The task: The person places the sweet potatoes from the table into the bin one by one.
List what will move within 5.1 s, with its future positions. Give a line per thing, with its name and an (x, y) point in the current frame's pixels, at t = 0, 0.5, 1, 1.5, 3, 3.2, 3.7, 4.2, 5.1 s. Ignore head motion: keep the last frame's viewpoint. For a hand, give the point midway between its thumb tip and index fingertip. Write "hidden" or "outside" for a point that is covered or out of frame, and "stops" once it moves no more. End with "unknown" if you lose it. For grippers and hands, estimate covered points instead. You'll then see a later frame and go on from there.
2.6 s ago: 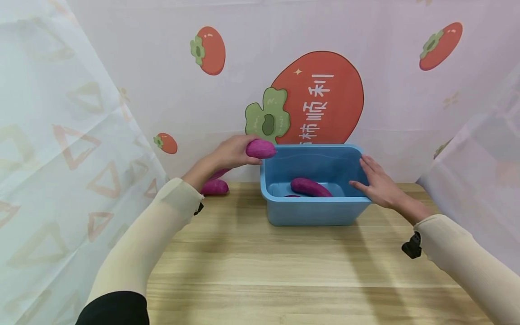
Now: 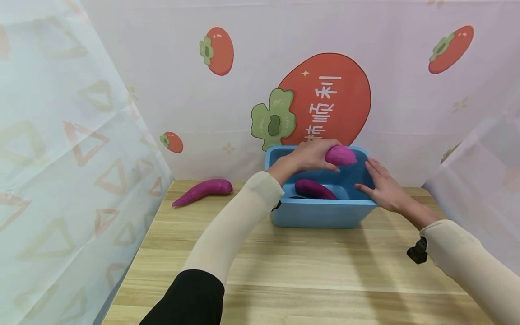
purple sweet potato: (323, 162) (318, 171) (317, 188) stops
left hand: (343, 161) (338, 156) (333, 152) (325, 148) (281, 148) (273, 148) (257, 152) (248, 154) (230, 161)

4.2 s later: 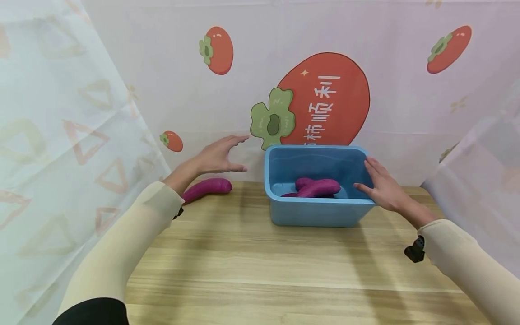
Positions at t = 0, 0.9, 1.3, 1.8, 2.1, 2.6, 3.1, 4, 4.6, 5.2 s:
left hand: (247, 153) (229, 160) (226, 165) (222, 172) (221, 176) (220, 180) (221, 183) (222, 188) stops

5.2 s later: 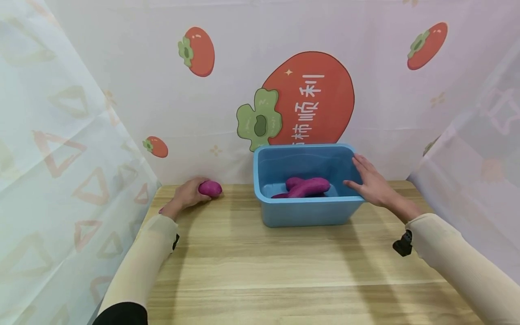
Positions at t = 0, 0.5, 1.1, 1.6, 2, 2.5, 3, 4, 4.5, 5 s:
purple sweet potato: (194, 191) (193, 190) (194, 189) (196, 186) (197, 181) (201, 174) (204, 168) (217, 157) (232, 151) (251, 149)
left hand: (209, 191) (209, 190) (210, 189) (211, 186) (213, 182) (217, 175) (221, 167) (236, 154) (251, 149) (269, 145)

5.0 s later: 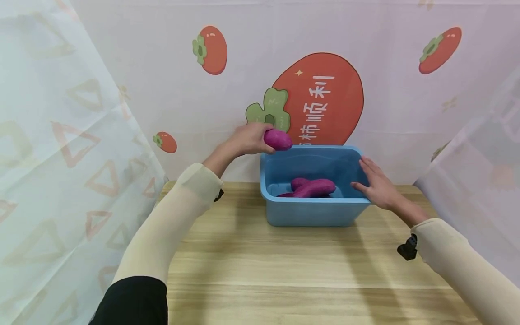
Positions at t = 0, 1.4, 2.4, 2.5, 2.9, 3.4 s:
purple sweet potato: (260, 147) (298, 151) (307, 155) (307, 155) (306, 155) (303, 175)
left hand: (277, 145) (314, 147) (324, 152) (324, 152) (324, 152) (328, 147)

